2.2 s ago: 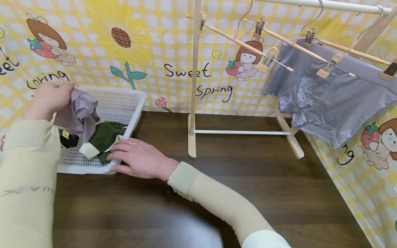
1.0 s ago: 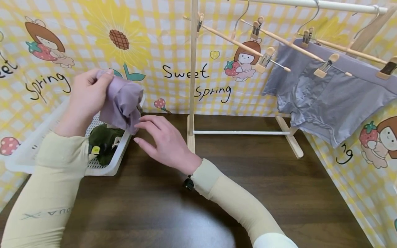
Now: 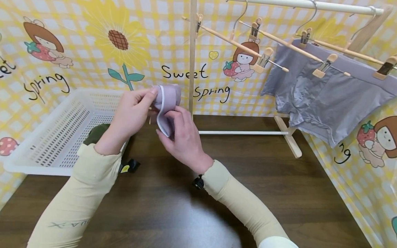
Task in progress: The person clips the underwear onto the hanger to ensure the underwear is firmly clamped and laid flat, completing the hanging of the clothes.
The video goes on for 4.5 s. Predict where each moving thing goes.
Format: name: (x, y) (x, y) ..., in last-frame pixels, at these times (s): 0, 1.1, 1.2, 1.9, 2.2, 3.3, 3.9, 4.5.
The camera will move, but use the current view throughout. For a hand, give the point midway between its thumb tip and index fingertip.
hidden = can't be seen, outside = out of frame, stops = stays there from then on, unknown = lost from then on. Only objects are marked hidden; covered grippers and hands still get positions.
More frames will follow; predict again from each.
lilac boxer briefs: (167, 107) (166, 127) (168, 132) (175, 144) (184, 144) (185, 133) (198, 130) (222, 132)
left hand: (154, 93) (153, 106) (158, 114) (156, 130) (155, 138) (155, 115) (165, 128) (179, 129)
right hand: (158, 122) (179, 111) (179, 110) (186, 107) (192, 105) (220, 97) (227, 87) (235, 89)

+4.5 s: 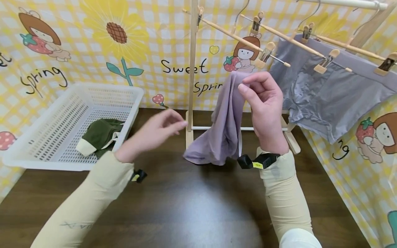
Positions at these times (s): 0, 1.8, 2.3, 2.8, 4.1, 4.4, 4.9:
lilac boxer briefs: (222, 127) (220, 133) (201, 195) (203, 184) (200, 179) (205, 178) (202, 181)
left hand: (179, 124) (141, 90) (169, 137) (172, 126) (194, 221) (179, 212) (168, 216)

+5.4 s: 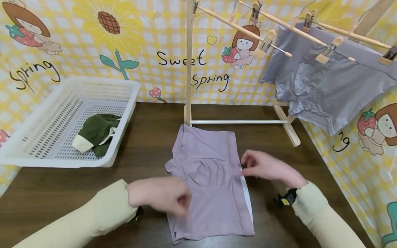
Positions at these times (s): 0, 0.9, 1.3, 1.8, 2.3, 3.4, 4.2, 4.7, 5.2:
left hand: (184, 200) (185, 157) (185, 157) (196, 181) (182, 201) (184, 147) (184, 75) (185, 57) (186, 59)
right hand: (232, 168) (236, 174) (237, 169) (234, 179) (231, 181) (223, 146) (226, 137) (226, 135) (241, 111)

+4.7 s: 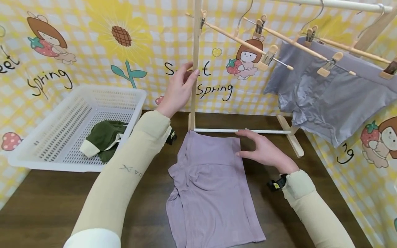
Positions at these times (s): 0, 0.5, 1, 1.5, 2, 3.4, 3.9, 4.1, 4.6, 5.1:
wooden clip hanger: (296, 43) (296, 43) (296, 43) (296, 43) (294, 40) (295, 36) (292, 34) (290, 37) (281, 51) (280, 68)
right hand: (230, 143) (244, 119) (275, 83) (299, 37) (303, 23) (287, 27) (292, 27) (291, 30) (283, 48) (280, 64)

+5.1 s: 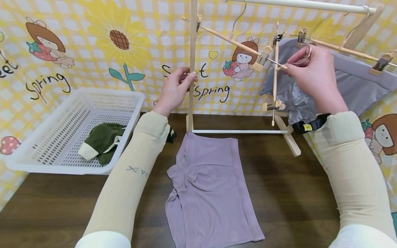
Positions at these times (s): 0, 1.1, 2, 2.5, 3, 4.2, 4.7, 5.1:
wooden clip hanger: (276, 70) (274, 107) (259, 135) (251, 151) (246, 168) (248, 174) stops
left hand: (189, 73) (189, 73) (192, 101) (198, 146) (195, 175) (192, 179) (193, 178) (201, 167)
right hand: (276, 66) (275, 105) (260, 133) (251, 148) (246, 164) (251, 166) (251, 168) (250, 162)

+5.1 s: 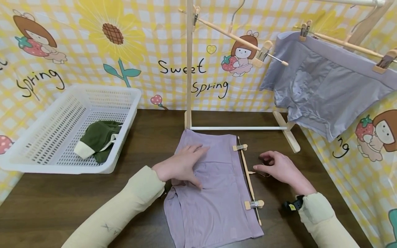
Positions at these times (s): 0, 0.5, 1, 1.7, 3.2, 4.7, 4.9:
left hand: (199, 165) (210, 146) (221, 138) (219, 142) (219, 138) (220, 138) (214, 141)
right hand: (249, 160) (244, 147) (240, 143) (238, 147) (239, 141) (236, 139) (236, 138)

